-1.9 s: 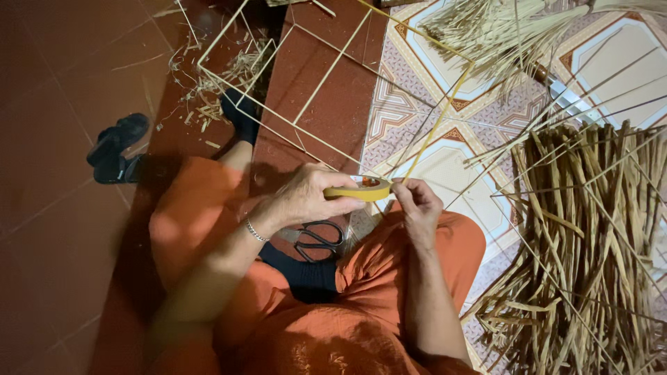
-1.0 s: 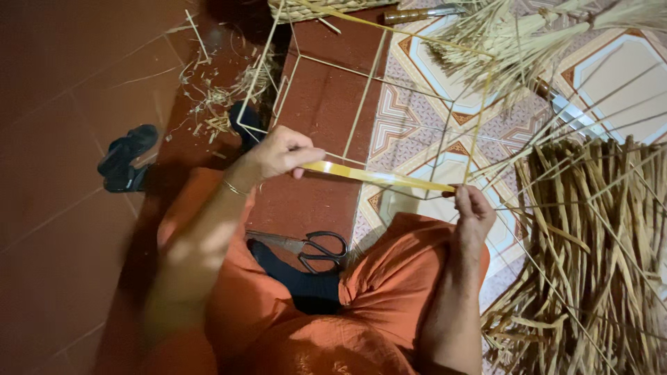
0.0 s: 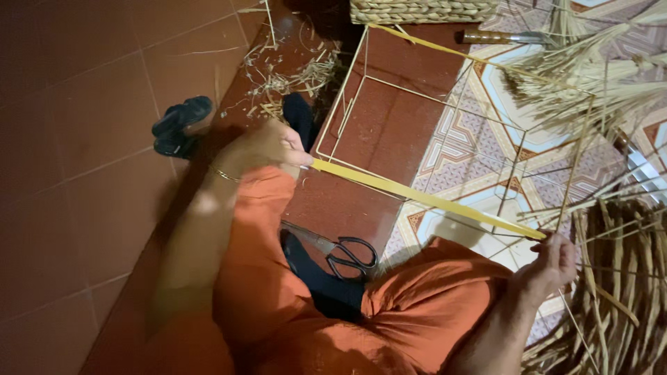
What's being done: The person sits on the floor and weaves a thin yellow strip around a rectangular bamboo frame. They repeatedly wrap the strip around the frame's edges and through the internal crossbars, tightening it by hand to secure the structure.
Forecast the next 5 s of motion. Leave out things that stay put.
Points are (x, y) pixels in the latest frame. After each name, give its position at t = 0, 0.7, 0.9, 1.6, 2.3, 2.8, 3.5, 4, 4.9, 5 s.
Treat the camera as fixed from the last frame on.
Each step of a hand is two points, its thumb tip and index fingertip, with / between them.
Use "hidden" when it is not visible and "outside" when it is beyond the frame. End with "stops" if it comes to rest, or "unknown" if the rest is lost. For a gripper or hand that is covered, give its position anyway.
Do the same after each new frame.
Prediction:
rectangular box-shaped basket frame: (443, 130) (444, 127) (446, 128) (439, 132) (430, 113) (430, 115) (431, 114) (433, 114) (440, 109) (440, 109)
roll of yellow tape: (297, 160) (288, 142) (292, 144) hidden hidden hidden hidden hidden (291, 175) (291, 175)
left hand: (307, 162)/(300, 161) (316, 151)/(296, 143) (318, 150)/(306, 130) (327, 185)/(315, 184) (330, 198)/(329, 194) (328, 198)/(326, 199) (334, 196)/(326, 198) stops
right hand: (556, 237)/(548, 238) (554, 233)/(547, 236) (555, 234)/(549, 234) (558, 210)/(552, 202) (545, 176)/(539, 180) (537, 171)/(534, 174) (493, 179)/(492, 179) (473, 181)/(470, 179) (436, 187)/(431, 190) (436, 187)/(431, 188)

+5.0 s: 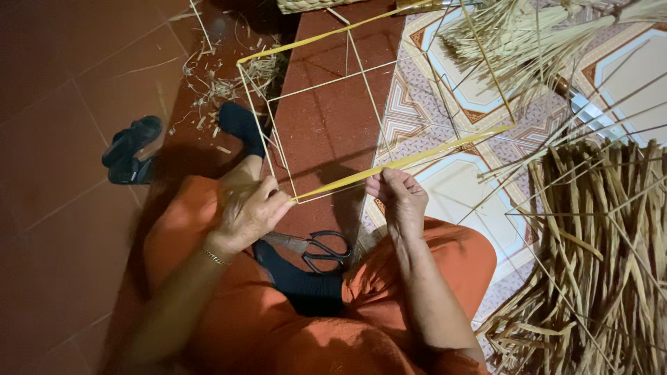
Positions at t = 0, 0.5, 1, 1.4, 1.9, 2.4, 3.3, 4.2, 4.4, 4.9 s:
rectangular box-shaped basket frame: (375, 94) (371, 89) (369, 88) (369, 88) (369, 87) (373, 90) (374, 95) (365, 99) stops
left hand: (293, 204)/(280, 204) (290, 200)/(279, 204) (290, 199)/(294, 187) (292, 198)/(288, 197) (292, 198)/(288, 196) (297, 198)/(285, 201) (296, 205)/(288, 201) (289, 202)/(279, 201) stops
right hand: (390, 172)/(386, 174) (370, 175)/(368, 177) (350, 180)/(355, 169) (351, 178)/(351, 173) (351, 180)/(352, 171) (328, 187)/(324, 186) (384, 171)/(378, 172) (396, 168)/(397, 159) (395, 168)/(397, 166) (428, 154)/(430, 135)

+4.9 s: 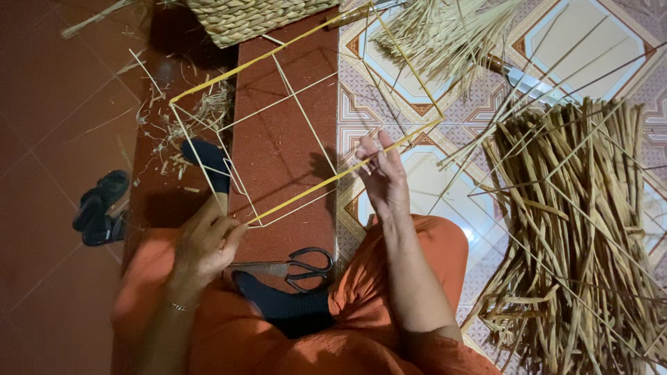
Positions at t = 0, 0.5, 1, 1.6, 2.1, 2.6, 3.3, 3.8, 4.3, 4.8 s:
left hand: (245, 226)/(235, 227) (243, 228)/(237, 226) (244, 227)/(237, 226) (246, 227)/(237, 229) (248, 225)/(237, 228) (251, 225)/(241, 227) (289, 239)/(280, 243) stops
right hand: (378, 155)/(380, 136) (391, 141)/(388, 140) (422, 127)/(419, 133) (433, 123)/(428, 119) (369, 158)/(377, 143) (349, 166)/(354, 152) (355, 166)/(354, 170) (353, 163)/(348, 164) (328, 192)/(319, 192) (303, 220)/(300, 225)

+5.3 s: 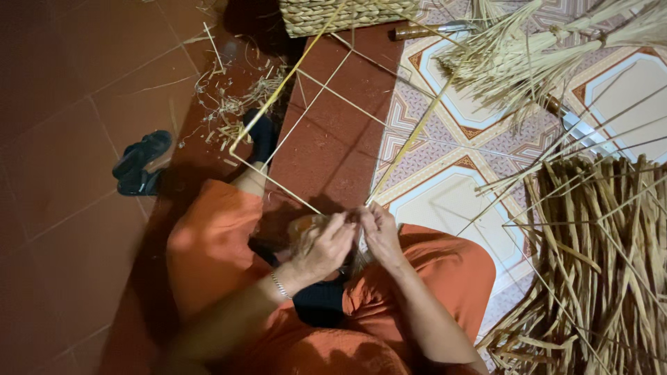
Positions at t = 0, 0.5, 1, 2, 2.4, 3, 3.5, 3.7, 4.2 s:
rectangular box-shaped basket frame: (342, 109) (365, 102) (369, 115) (374, 107) (383, 109) (388, 109) (394, 107) (394, 108) (397, 103)
roll of yellow tape: (306, 231) (355, 214) (377, 231) (381, 215) (350, 204) (287, 194) (273, 163) (277, 162) hidden
left hand: (349, 234)/(350, 227) (399, 211)/(395, 214) (378, 256)/(366, 246) (389, 236)/(381, 225) (357, 206)/(358, 208) (295, 191)/(289, 194) (299, 168)/(276, 163) (301, 168)/(288, 155) (321, 179)/(316, 180)
right hand: (362, 208)/(353, 215) (412, 195)/(402, 201) (411, 197)/(402, 203) (417, 208)/(419, 200) (430, 207)/(432, 199) (438, 206)/(441, 200) (438, 206)/(441, 200) (438, 206)/(440, 200) (465, 196)/(467, 189)

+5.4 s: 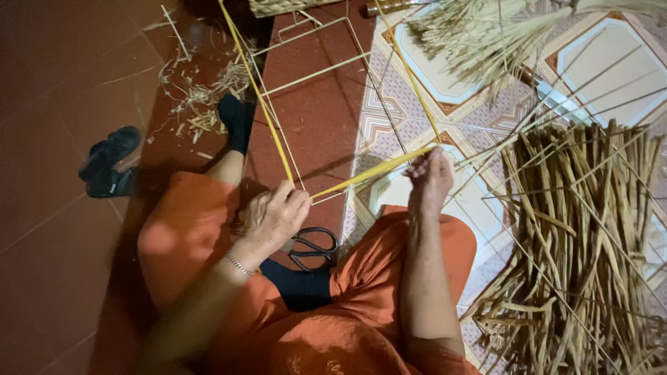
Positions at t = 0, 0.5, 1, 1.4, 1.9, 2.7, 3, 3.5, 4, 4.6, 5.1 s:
right hand: (441, 146)/(426, 163) (427, 149)/(425, 141) (406, 157)/(401, 159) (384, 167)/(380, 170) (375, 173)/(383, 164) (385, 171)/(382, 171) (419, 153)/(410, 158) (427, 146)/(417, 146) (394, 161)/(383, 163) (382, 178)/(376, 179) (368, 179)/(361, 179)

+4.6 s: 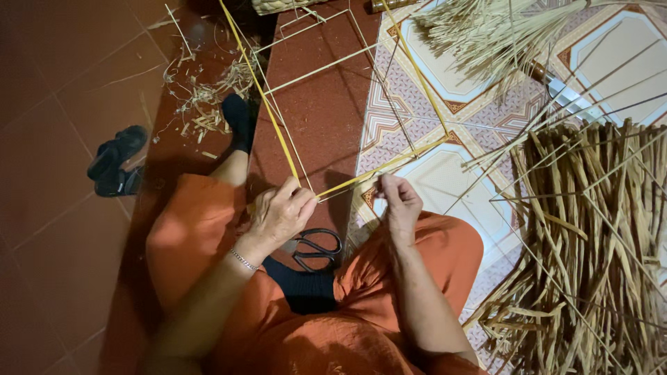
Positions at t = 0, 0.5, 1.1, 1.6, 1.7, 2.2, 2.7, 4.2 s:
roll of yellow tape: (255, 211) (255, 210) (256, 210) (259, 208) (258, 210) (261, 210) (268, 209) (298, 217)
left hand: (314, 197)/(307, 200) (316, 200)/(308, 202) (317, 202)/(307, 204) (317, 199)/(308, 201) (318, 198)/(308, 201) (320, 199)/(310, 201) (323, 199)/(314, 202) (287, 148)/(303, 143)
right hand: (387, 176)/(380, 176) (372, 176)/(365, 176) (362, 183)/(360, 170) (364, 179)/(360, 183) (365, 177)/(362, 182) (351, 190)/(351, 178) (350, 186)/(343, 188) (350, 191)/(340, 197)

